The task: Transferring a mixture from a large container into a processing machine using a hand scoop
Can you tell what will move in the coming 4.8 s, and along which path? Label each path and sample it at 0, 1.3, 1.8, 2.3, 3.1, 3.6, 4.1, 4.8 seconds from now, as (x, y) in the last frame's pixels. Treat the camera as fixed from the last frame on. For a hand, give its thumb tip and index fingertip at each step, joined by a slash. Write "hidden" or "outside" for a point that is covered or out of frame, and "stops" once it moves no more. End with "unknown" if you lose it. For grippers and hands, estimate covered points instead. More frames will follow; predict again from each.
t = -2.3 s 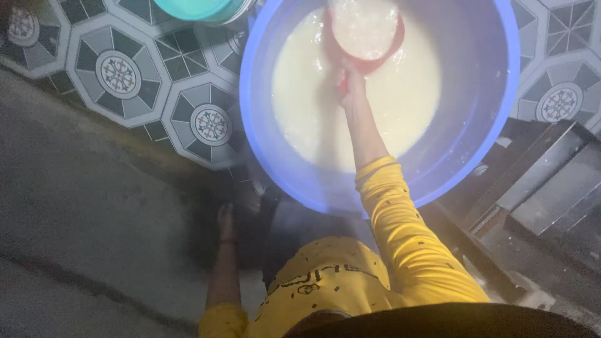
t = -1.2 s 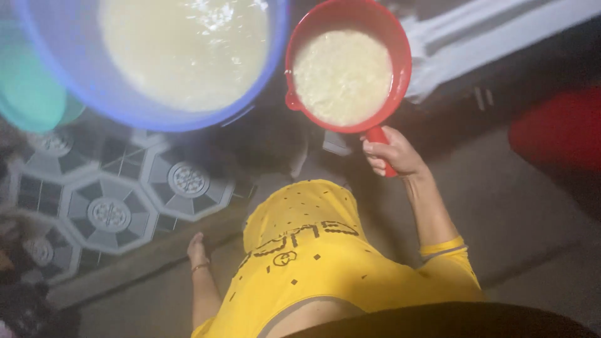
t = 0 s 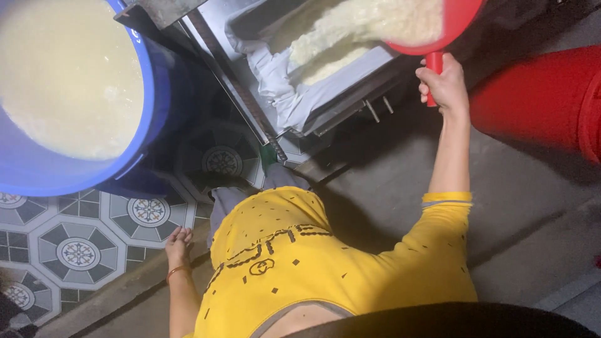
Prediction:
red plastic hand scoop: (427, 13) (327, 159) hidden hidden (58, 45) (86, 48) (87, 35) (109, 32)
turquoise plastic colander: outside outside outside outside outside (11, 79) (43, 63) (54, 67)
left hand: (184, 230)/(182, 226) (65, 217)/(63, 214) (5, 170)/(29, 172) outside outside (41, 130)/(2, 109) (55, 126)/(12, 101) (57, 123)/(21, 100)
right hand: (419, 70)/(425, 64) (304, 106)/(302, 113) unknown

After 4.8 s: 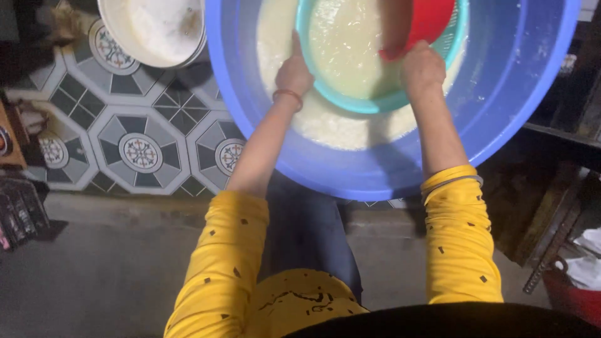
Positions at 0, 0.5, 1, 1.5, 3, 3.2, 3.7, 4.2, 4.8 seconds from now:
red plastic hand scoop: (420, 21) (399, 3) outside outside outside outside (423, 26) (376, 9) outside
turquoise plastic colander: (380, 39) (389, 27) (359, 23) (359, 23) (359, 23) (359, 23) (376, 31) (389, 22) (373, 22)
left hand: (303, 77)/(292, 30) (315, 83)/(320, 80) (279, 61)/(274, 37) (171, 156)/(170, 149) (146, 104)/(142, 92) (208, 78)/(221, 52) (323, 28)/(301, 38) outside/(301, 14) (126, 67)/(140, 59)
right hand: (416, 62)/(422, 53) (380, 55)/(391, 48) (362, 56)/(364, 56) (226, 102)/(230, 92) (218, 89)/(225, 74) (363, 74)/(380, 41) (411, 68)/(426, 63) (363, 53)/(370, 49) (306, 76)/(311, 52)

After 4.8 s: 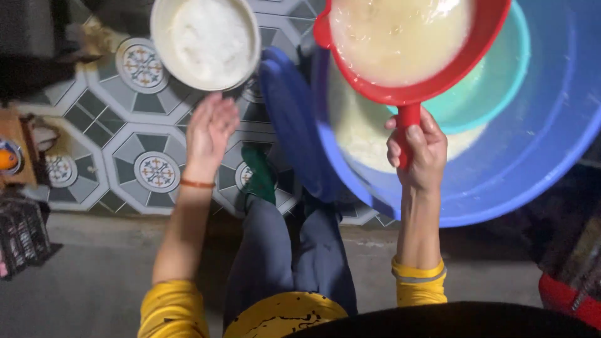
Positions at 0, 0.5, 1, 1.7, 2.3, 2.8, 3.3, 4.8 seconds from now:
red plastic hand scoop: (413, 39) (214, 38) (195, 50) (490, 63) (456, 56) (428, 47) (337, 30) (472, 42)
turquoise plastic colander: (465, 70) (465, 70) (465, 70) (465, 70) (443, 74) stops
left hand: (212, 104)/(222, 96) (212, 207)/(215, 205) (192, 212)/(196, 211) (371, 99)/(366, 81) (381, 75)/(355, 82) (377, 77)/(362, 65) (217, 154)/(217, 142) (297, 118)/(307, 97)
right hand: (410, 124)/(408, 102) (245, 96)/(248, 84) (227, 89)/(222, 74) (478, 109)/(496, 84) (440, 102)/(446, 88) (438, 108)/(437, 97) (358, 131)/(356, 104) (439, 132)/(474, 97)

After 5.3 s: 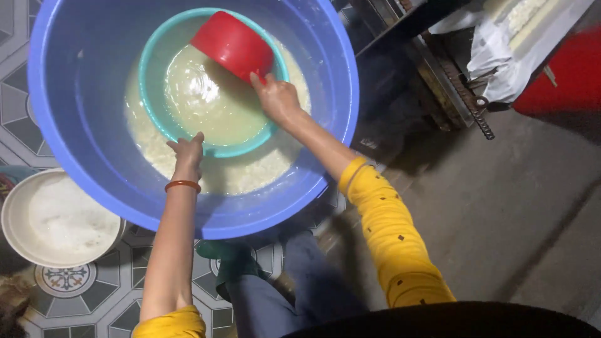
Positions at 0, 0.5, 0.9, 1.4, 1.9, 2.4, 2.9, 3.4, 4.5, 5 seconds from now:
red plastic hand scoop: (233, 47) (208, 69) (191, 95) (55, 172) (36, 239) (16, 247) (174, 63) (230, 72) (50, 194) (59, 223)
turquoise plastic colander: (214, 83) (219, 76) (220, 83) (220, 83) (220, 83) (220, 83) (220, 83) (222, 87) (178, 120) (178, 120)
left hand: (203, 134)/(178, 141) (189, 121)/(177, 134) (177, 139)/(152, 127) (117, 309)/(110, 303) outside/(146, 334) (143, 330)/(144, 322) (188, 171)/(182, 155) (193, 134)/(190, 147) (153, 321)/(157, 309) outside
right hand: (264, 90)/(252, 76) (232, 107)/(230, 100) (238, 122)/(237, 112) (163, 213)/(143, 185) (100, 245)/(90, 232) (89, 240)/(60, 246) (224, 124)/(201, 93) (260, 115)/(245, 95) (150, 238)/(122, 206) (111, 235)/(96, 223)

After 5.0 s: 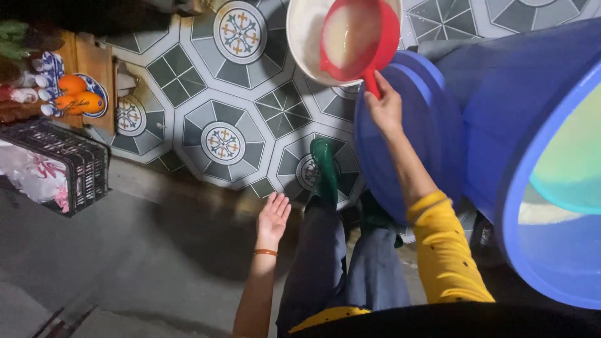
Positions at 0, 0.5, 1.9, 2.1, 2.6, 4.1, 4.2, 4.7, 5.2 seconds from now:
red plastic hand scoop: (360, 38) (371, 34) (600, 89) (584, 94) outside outside outside outside outside
turquoise plastic colander: (578, 150) (578, 150) (558, 84) (562, 88) (579, 118) (579, 118) (579, 118) (565, 108) (573, 108)
left hand: (271, 198)/(275, 192) (291, 169)/(296, 163) (509, 86)/(476, 80) (524, 89)/(493, 83) (431, 101)/(440, 81) (474, 181)/(483, 169) (525, 187)/(525, 178) (506, 161)/(483, 143) (515, 160)/(498, 144)
right hand: (365, 93)/(373, 72) (389, 116)/(392, 93) (536, 143)/(560, 121) (544, 138)/(565, 123) outside outside outside outside (585, 143)/outside

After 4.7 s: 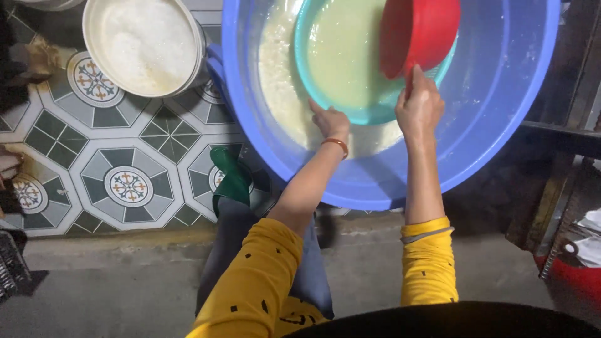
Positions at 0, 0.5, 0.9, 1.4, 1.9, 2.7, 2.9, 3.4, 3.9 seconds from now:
red plastic hand scoop: (419, 33) (393, 24) (342, 20) (430, 11) (445, 13) (145, 26) (145, 45) outside (349, 67)
turquoise plastic colander: (374, 47) (376, 45) (364, 37) (369, 27) (254, 22) outside outside (70, 44) (75, 24)
left hand: (332, 110)/(310, 101) (328, 106)/(317, 97) (340, 106)/(340, 97) (343, 96)/(336, 89) (219, 88)/(191, 59) (68, 186)/(75, 188) (100, 177)/(105, 177) (143, 116)/(138, 114) (132, 96)/(143, 100)
right hand: (405, 92)/(415, 67) (375, 70)/(383, 43) (354, 66)/(363, 47) (430, 83)/(441, 55) (463, 162)/(480, 96) (183, 89)/(177, 64) (190, 92)/(175, 82) (200, 84)/(225, 48) (327, 145)/(334, 106)

